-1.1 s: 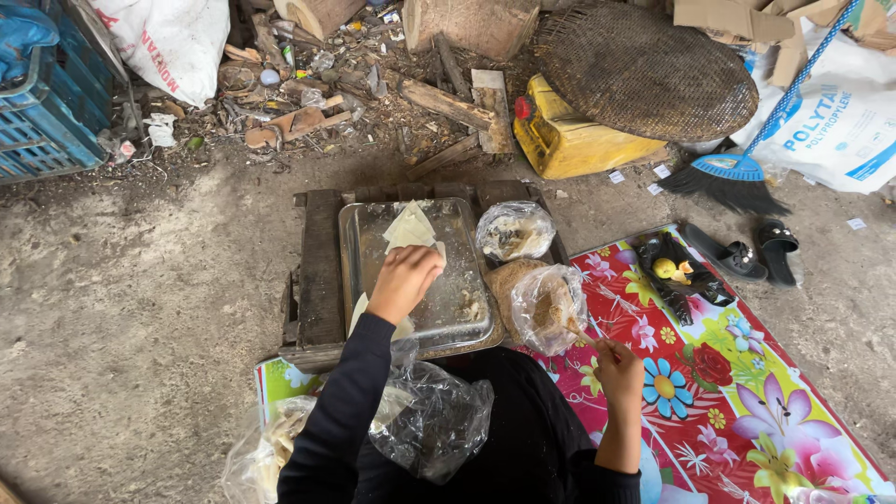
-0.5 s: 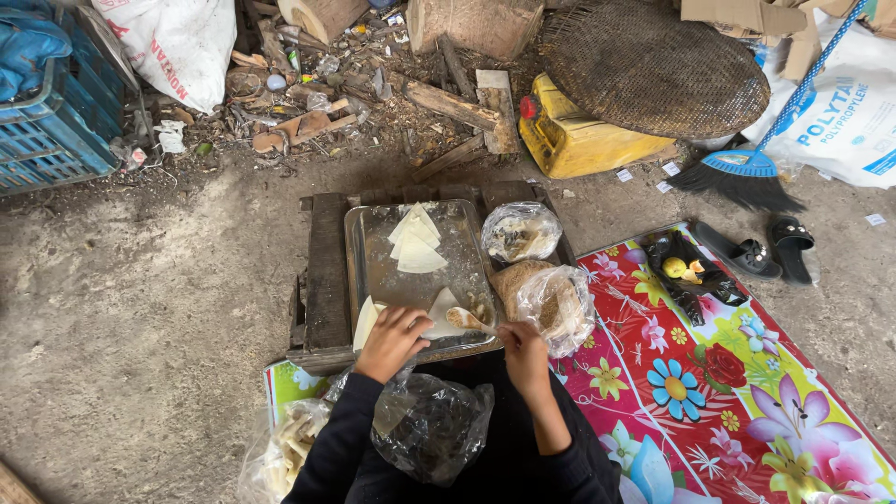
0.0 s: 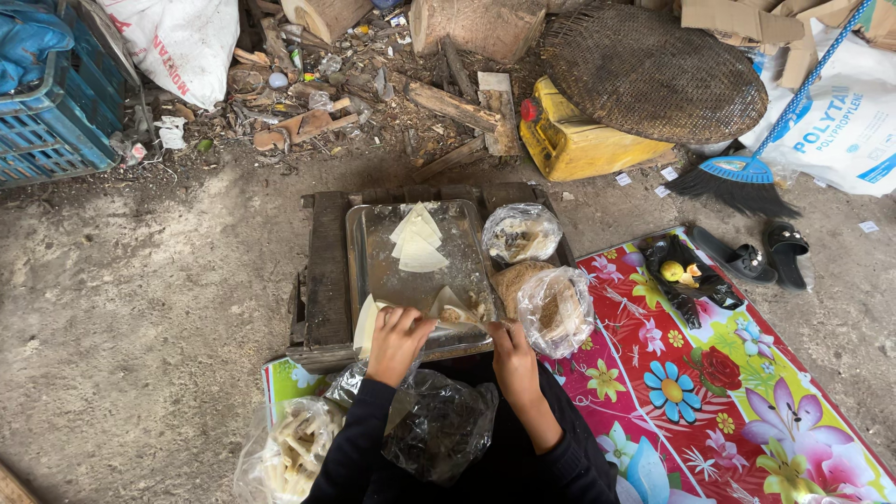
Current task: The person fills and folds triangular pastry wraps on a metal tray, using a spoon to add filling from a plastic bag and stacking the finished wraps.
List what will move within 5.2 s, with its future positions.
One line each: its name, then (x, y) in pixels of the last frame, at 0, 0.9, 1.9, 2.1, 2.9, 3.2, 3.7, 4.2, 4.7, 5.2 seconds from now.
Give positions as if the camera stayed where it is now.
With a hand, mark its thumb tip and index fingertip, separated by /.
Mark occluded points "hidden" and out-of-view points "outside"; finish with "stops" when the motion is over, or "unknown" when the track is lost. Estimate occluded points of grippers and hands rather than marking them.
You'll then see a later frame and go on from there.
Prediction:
triangular pastry wrapper: (447, 311) (452, 313) (444, 310) (443, 311) (441, 306) (441, 302) (440, 300) (441, 296) (448, 289) (445, 334)
small spoon: (468, 319) (559, 326) stops
left hand: (431, 331)/(432, 322) (447, 333)/(446, 325) (437, 318)/(437, 312) (440, 324)/(438, 317) (436, 318)/(435, 310) (438, 315)/(437, 307) (437, 314)/(438, 299) (437, 313)/(439, 296) (444, 296)/(444, 281) (435, 340)/(446, 337)
right hand: (499, 338)/(489, 326) (561, 334)/(581, 315) (449, 313)/(449, 305) (444, 317)/(446, 313) (446, 314)/(448, 304) (452, 312)/(446, 304) (446, 306)/(447, 299) (449, 300)/(445, 294) (489, 296)/(495, 274) (455, 358)/(438, 333)

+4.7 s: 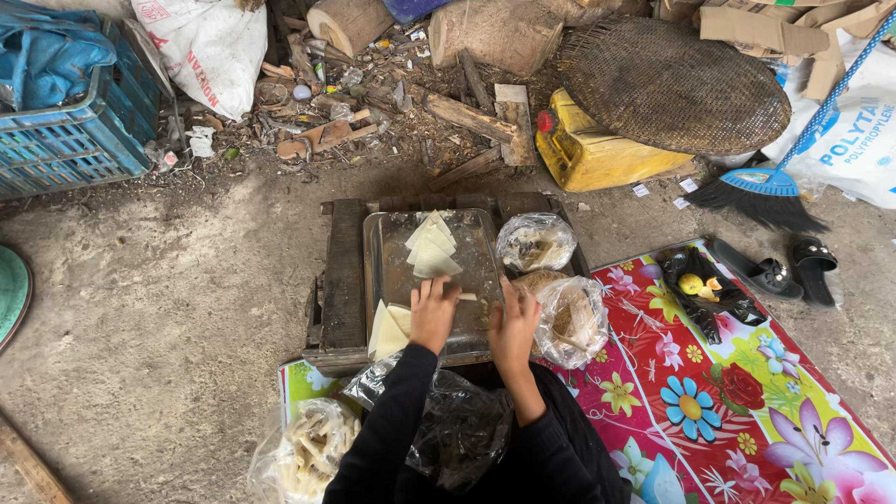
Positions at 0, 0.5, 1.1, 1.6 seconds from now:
triangular pastry wrapper: (461, 295) (456, 340) (297, 460) hidden
left hand: (456, 303)/(457, 288) (446, 345)/(457, 343) (301, 463)/(289, 452) (372, 414)/(372, 401)
right hand: (501, 303)/(507, 281) (466, 363)/(449, 338) (520, 362)/(515, 347) (579, 352)/(579, 337)

